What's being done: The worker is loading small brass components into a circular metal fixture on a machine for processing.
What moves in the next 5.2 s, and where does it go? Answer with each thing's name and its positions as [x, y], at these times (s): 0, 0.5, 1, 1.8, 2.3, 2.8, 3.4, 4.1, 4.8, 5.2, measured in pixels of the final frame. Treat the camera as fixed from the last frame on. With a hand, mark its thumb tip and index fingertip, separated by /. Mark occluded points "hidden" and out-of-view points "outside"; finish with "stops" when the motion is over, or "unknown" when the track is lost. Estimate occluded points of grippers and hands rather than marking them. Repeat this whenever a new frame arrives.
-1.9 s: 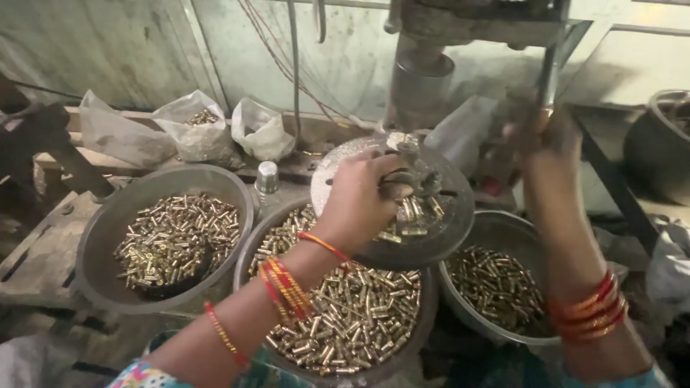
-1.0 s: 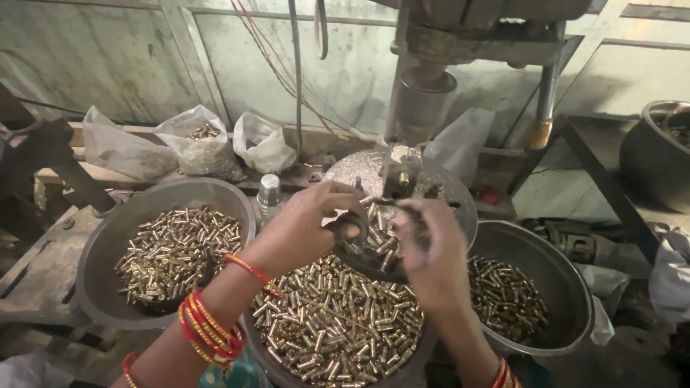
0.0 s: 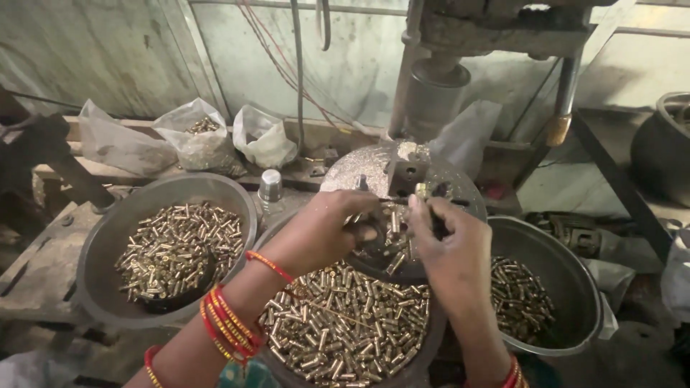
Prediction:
round metal holder with handle: [367, 233] [347, 242] [331, 253] [291, 281] [325, 202] [338, 197] [319, 208] [345, 201] [337, 211] [342, 203]
thin wooden stick: [334, 313] [334, 313] [334, 313] [334, 313] [334, 313] [343, 333] [416, 305] [577, 244] [474, 268] [512, 241]
bunch of brass components: [396, 235] [355, 236] [326, 243] hidden hidden hidden hidden hidden hidden hidden
left hand: [370, 237]/[379, 222] [345, 248]/[362, 233] [324, 253]/[341, 245] [287, 275]/[306, 273] [313, 175]/[324, 188] [343, 165]/[347, 176] [338, 167]/[343, 175] [388, 201]/[397, 191] [348, 183]/[355, 175] [355, 175]/[362, 175]
right hand: [412, 206]/[409, 232] [375, 233]/[373, 211] [360, 230]/[352, 202] [346, 334]/[327, 310] [358, 340]/[348, 328] [348, 325]/[350, 311] [369, 329]/[367, 329] [482, 224]/[478, 216] [443, 213]/[434, 193] [460, 208]/[443, 190]

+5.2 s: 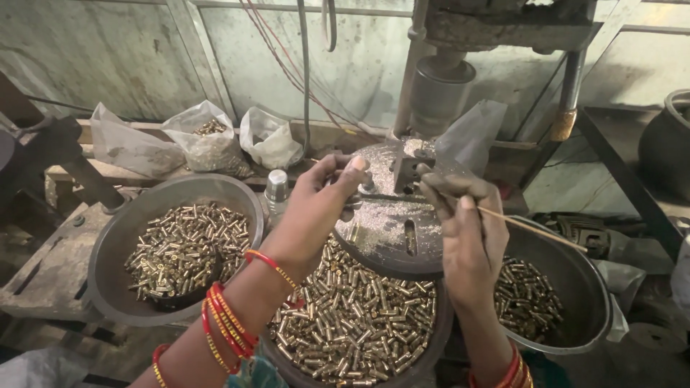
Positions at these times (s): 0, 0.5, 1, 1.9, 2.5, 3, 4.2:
round metal holder with handle: [347, 196] [351, 194] [354, 192] [336, 179] [325, 182] [336, 167] [394, 194]
thin wooden stick: [512, 221] [492, 205] [463, 229] [423, 303] hidden hidden hidden
left hand: [359, 168]/[366, 169] [370, 173]/[371, 169] [371, 168]/[377, 170] [329, 136]/[343, 149] [319, 157]/[329, 150] [344, 158]/[344, 157] [404, 199]/[413, 186]
right hand: [464, 197]/[446, 180] [454, 189]/[449, 176] [439, 198]/[432, 176] [392, 319]/[377, 308] [360, 244]/[343, 221] [364, 326]/[344, 313] [494, 311]/[484, 294]

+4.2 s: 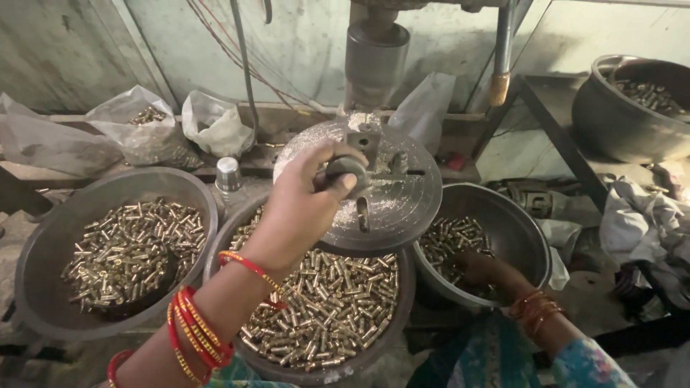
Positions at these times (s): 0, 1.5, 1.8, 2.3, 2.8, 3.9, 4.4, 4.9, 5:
round metal holder with handle: [346, 175] [382, 210] [392, 223] [353, 177] [369, 166] [360, 162] [369, 163] [367, 149] [371, 152]
small brass component: hidden [452, 200] [421, 209] [364, 154] hidden hidden [366, 146] hidden hidden
left hand: [357, 179]/[365, 165] [385, 225]/[394, 203] [392, 234]/[399, 211] [355, 181]/[354, 160] [362, 172]/[373, 149] [350, 160]/[336, 87] [359, 165]/[342, 92] [366, 153]/[371, 128] [373, 156]/[377, 134]
right hand: [457, 281]/[447, 266] [468, 205]/[472, 192] [432, 212]/[431, 198] [409, 201]/[404, 183] [404, 207]/[393, 198] [477, 131]/[530, 104] [499, 20]/[507, 6] [447, 183]/[442, 170] [443, 229]/[438, 215]

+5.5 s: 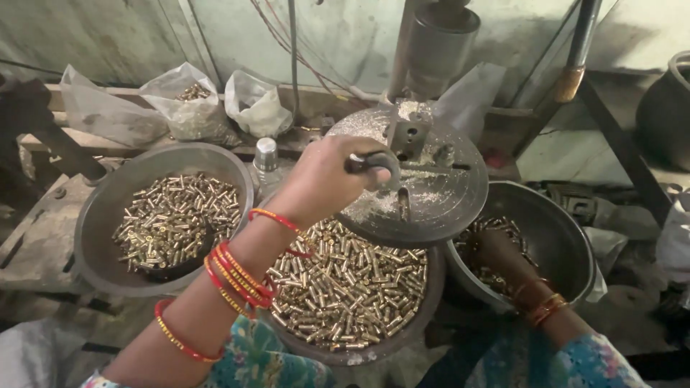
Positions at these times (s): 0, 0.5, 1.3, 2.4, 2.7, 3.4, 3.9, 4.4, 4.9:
round metal holder with handle: [379, 169] [422, 183] [417, 198] [406, 165] [400, 162] [404, 165] [417, 166] [373, 184] [431, 189]
small brass component: hidden [533, 195] [448, 195] [405, 147] [401, 145] [403, 150] [400, 162] [396, 174] hidden
left hand: [388, 178]/[387, 155] [426, 195]/[435, 173] [419, 205]/[423, 193] [399, 170]/[395, 141] [397, 164]/[379, 99] [377, 163]/[376, 106] [417, 173]/[426, 148] [383, 194]/[383, 170] [433, 202]/[439, 176]
right hand: [467, 251]/[468, 243] [534, 199]/[543, 180] [474, 208]/[453, 173] [452, 212]/[436, 190] [502, 153]/[526, 131] [540, 29]/[557, 9] [477, 231]/[482, 229] [489, 219]/[489, 211] [470, 191]/[477, 176]

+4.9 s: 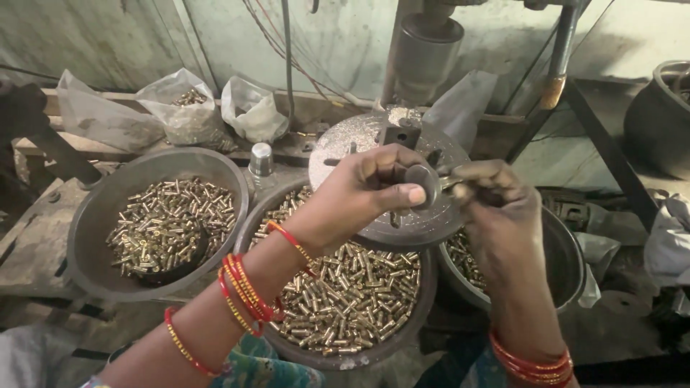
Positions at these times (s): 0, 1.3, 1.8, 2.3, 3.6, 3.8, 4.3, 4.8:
round metal holder with handle: [420, 185] [397, 163] [400, 174] [399, 159] [419, 191] [419, 193] [402, 184] [397, 164]
small brass component: [448, 183] [400, 146] [405, 159] hidden hidden hidden hidden hidden
small brass component: hidden hidden hidden hidden [457, 185] [444, 189] [422, 198] hidden
left hand: [422, 197]/[428, 173] [387, 163]/[377, 96] [392, 168]/[382, 113] [397, 161]/[406, 144] [419, 200]/[426, 178] [419, 201]/[425, 183] [401, 182]/[408, 165] [393, 166]/[389, 139]
right hand: [459, 188]/[465, 174] [547, 61]/[604, 14] [533, 46]/[539, 24] [458, 244]/[451, 224] [460, 197]/[460, 177] [453, 195]/[450, 176] [437, 182]/[433, 167] [443, 186]/[436, 171]

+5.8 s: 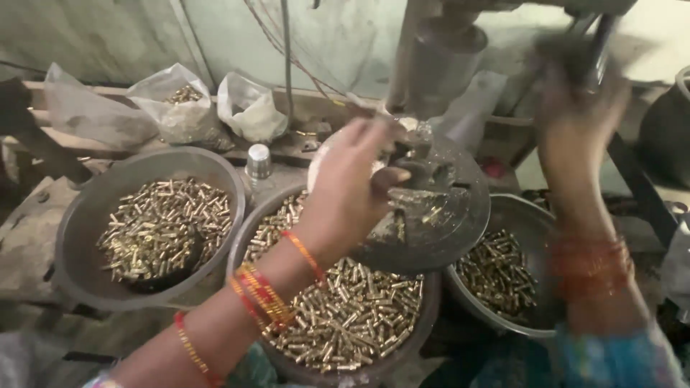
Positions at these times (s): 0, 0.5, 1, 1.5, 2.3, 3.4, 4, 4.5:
round metal holder with handle: [410, 172] [401, 191] [375, 190] [428, 203] [429, 213] [407, 175] [415, 196] [415, 183]
small brass component: hidden hidden hidden [514, 201] [456, 207] [409, 158] [415, 177] hidden
left hand: [391, 171]/[401, 136] [408, 201]/[419, 185] [382, 196]/[381, 166] [429, 214]/[436, 185] [430, 222]/[439, 197] [392, 172]/[379, 107] [388, 189]/[385, 135] [421, 193]/[425, 176]
right hand: [540, 83]/[554, 62] [462, 270]/[457, 259] [481, 269]/[476, 253] [523, 206]/[530, 192] [465, 211]/[458, 195] [560, 142]/[654, 110] [565, 32]/[567, 22] [472, 266]/[459, 246]

